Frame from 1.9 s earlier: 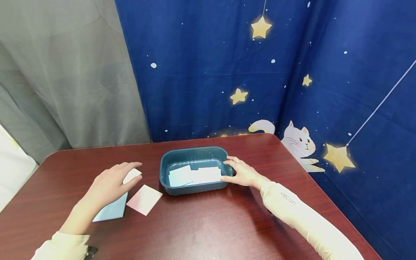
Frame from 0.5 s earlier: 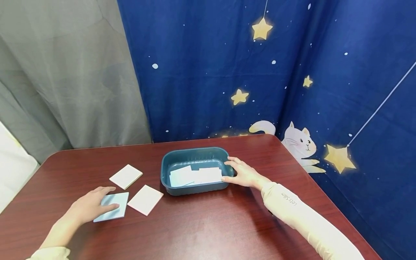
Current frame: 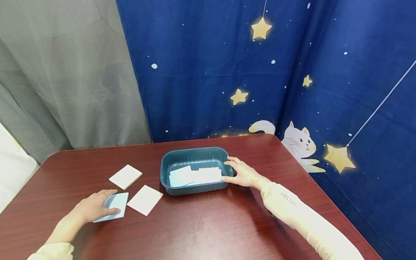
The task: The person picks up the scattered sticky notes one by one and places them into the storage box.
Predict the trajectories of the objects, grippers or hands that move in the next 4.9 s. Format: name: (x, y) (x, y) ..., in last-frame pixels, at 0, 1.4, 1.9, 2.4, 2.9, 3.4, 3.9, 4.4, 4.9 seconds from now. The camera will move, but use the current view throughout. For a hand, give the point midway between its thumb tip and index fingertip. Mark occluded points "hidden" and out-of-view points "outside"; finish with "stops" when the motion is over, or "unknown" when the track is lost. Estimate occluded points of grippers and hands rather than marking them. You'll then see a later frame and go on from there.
light blue sticky note pad: (112, 207) (107, 212) (105, 213) (105, 214) (105, 214) (108, 202) (124, 189) (146, 175) (164, 166)
left hand: (113, 202) (106, 206) (101, 208) (96, 206) (99, 205) (103, 192) (119, 178) (141, 167) (159, 159)

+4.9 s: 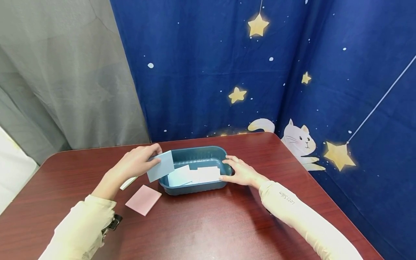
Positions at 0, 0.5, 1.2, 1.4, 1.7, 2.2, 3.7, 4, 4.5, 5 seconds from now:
light blue sticky note pad: (160, 166) (171, 164) (183, 169) (185, 171) (185, 171) (185, 176) (179, 175) stops
left hand: (155, 159) (168, 156) (181, 160) (182, 162) (182, 161) (183, 165) (159, 173) (142, 179) (135, 191) (144, 194)

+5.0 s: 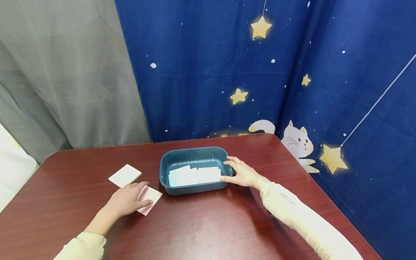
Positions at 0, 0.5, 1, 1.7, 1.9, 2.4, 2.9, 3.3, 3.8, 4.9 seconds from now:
pink sticky note pad: (146, 199) (149, 200) (152, 200) (149, 204) (147, 203) (138, 198) (148, 179) (162, 173) (172, 169) (177, 155)
left hand: (145, 194) (146, 198) (149, 196) (145, 188) (144, 187) (137, 180) (149, 166) (162, 159) (172, 153) (179, 147)

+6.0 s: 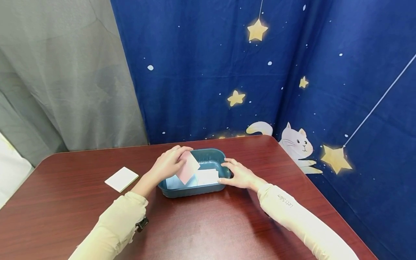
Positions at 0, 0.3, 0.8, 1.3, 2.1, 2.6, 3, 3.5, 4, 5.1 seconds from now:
pink sticky note pad: (186, 168) (186, 168) (186, 169) (184, 172) (183, 175) (183, 176) (180, 177) stops
left hand: (185, 155) (186, 156) (183, 157) (181, 159) (179, 168) (178, 170) (179, 167) (175, 160) (159, 159) (128, 166)

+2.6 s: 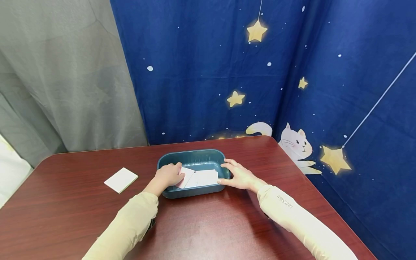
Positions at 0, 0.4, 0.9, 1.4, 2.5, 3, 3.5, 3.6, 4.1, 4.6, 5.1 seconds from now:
left hand: (178, 170) (178, 167) (175, 161) (158, 160) (128, 167) (122, 176) (121, 178) (121, 178) (117, 181) stops

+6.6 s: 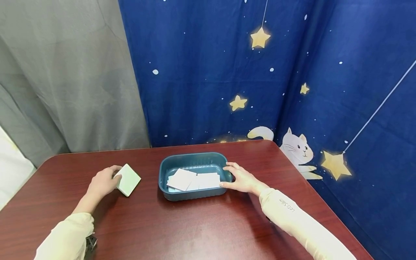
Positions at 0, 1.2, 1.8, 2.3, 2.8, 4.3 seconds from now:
pale green sticky note pad: (127, 180) (154, 157) (174, 153) (188, 157) (194, 164) hidden
left hand: (116, 172) (145, 146) (166, 142) (181, 147) (188, 154) unknown

